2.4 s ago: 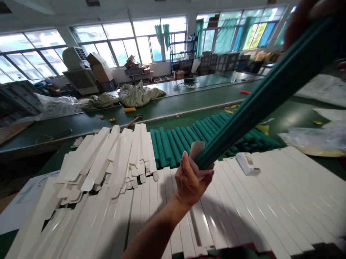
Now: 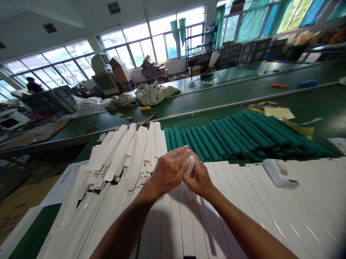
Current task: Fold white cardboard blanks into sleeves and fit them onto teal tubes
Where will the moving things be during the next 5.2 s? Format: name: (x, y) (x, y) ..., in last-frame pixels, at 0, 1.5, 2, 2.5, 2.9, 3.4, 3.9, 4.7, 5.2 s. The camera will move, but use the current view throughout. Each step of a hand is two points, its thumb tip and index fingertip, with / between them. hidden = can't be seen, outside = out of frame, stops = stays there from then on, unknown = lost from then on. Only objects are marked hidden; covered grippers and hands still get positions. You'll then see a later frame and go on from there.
white cardboard sleeve: (191, 178) (195, 165) (214, 176) (215, 178) (217, 177) (208, 173) (200, 160) (191, 174) (185, 181)
piece of clear tape: hidden hidden hidden hidden (293, 187) (277, 194) (204, 159) (194, 167) hidden
left hand: (190, 161)/(198, 153) (189, 163)/(202, 154) (193, 168)/(206, 157) (195, 168)/(207, 158) (195, 166)/(207, 156) (192, 163)/(199, 151) (202, 163)/(194, 143) (195, 175)/(195, 156) (187, 160)/(177, 149)
right hand: (182, 171)/(187, 149) (182, 169)/(183, 156) (277, 164)/(273, 160) unknown

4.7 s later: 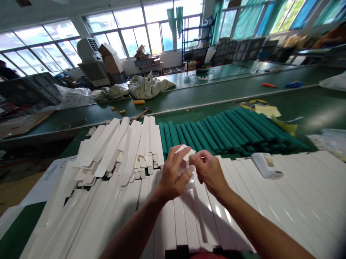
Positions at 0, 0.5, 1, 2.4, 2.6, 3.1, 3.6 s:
white cardboard sleeve: (189, 169) (180, 176) (192, 189) (194, 194) stops
white cardboard sleeve: hidden hidden hidden (164, 181) (168, 186) (134, 187) (135, 185)
left hand: (192, 170)/(192, 151) (182, 154)/(172, 144) (151, 158)/(154, 147) (159, 159)/(153, 155) (161, 180)/(164, 158) (143, 182)/(139, 171) (141, 181)/(132, 168)
right hand: (189, 156)/(196, 161) (180, 183)/(186, 169) (194, 189)/(192, 184) (175, 203)/(177, 174) (173, 209)/(174, 182) (196, 175)/(205, 163) (255, 165)/(271, 174)

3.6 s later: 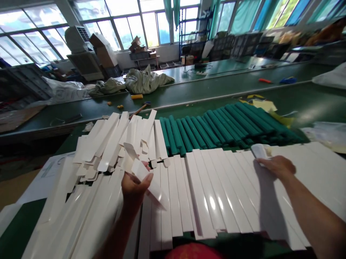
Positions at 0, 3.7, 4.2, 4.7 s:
white tape dispenser: (262, 153) (198, 179) stops
white cardboard sleeve: (145, 178) (152, 178) (148, 173) (143, 184)
left hand: (151, 173)/(140, 161) (166, 176)/(131, 159) (159, 168)/(136, 154) (160, 182)/(124, 168)

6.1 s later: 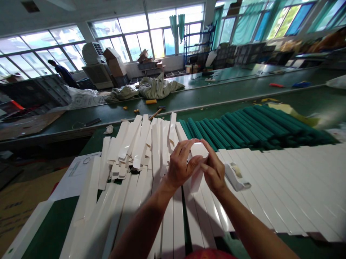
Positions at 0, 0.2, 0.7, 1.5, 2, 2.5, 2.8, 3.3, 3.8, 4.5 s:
white cardboard sleeve: (197, 168) (195, 170) (198, 171) (199, 169) (202, 171) (205, 174) (202, 172) (206, 159) (208, 161) (198, 164)
piece of clear tape: hidden hidden hidden hidden hidden (245, 189) (247, 190) (224, 166) (209, 157) (201, 170)
left hand: (201, 156)/(198, 142) (198, 153)/(200, 141) (204, 153)/(206, 147) (197, 153)/(204, 143) (201, 160)/(209, 150) (205, 163)/(213, 153) (203, 162)/(210, 151) (207, 163)/(204, 141) (209, 163)/(205, 143) (197, 169)/(202, 151)
right hand: (201, 160)/(201, 140) (189, 161)/(201, 140) (190, 162)/(196, 142) (252, 164)/(252, 156) (241, 176)/(243, 180) (247, 184)/(252, 190) (246, 185)/(249, 191) (228, 171)/(228, 171) (209, 153)/(216, 157) (197, 167)/(202, 169)

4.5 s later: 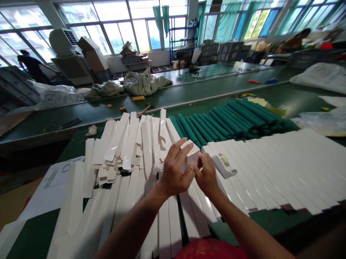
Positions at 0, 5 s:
white cardboard sleeve: (191, 160) (221, 203)
left hand: (191, 164)/(195, 146) (206, 157)/(185, 141)

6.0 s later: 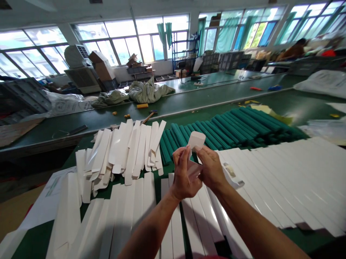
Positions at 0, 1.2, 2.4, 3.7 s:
white cardboard sleeve: (194, 167) (195, 167) (195, 167) (200, 171)
left hand: (203, 174)/(188, 149) (199, 154)/(195, 142) (195, 148)/(199, 140) (194, 157)/(203, 146)
right hand: (195, 147)/(189, 147) (209, 147)/(200, 144) (187, 155)/(190, 137) (187, 164)/(196, 132)

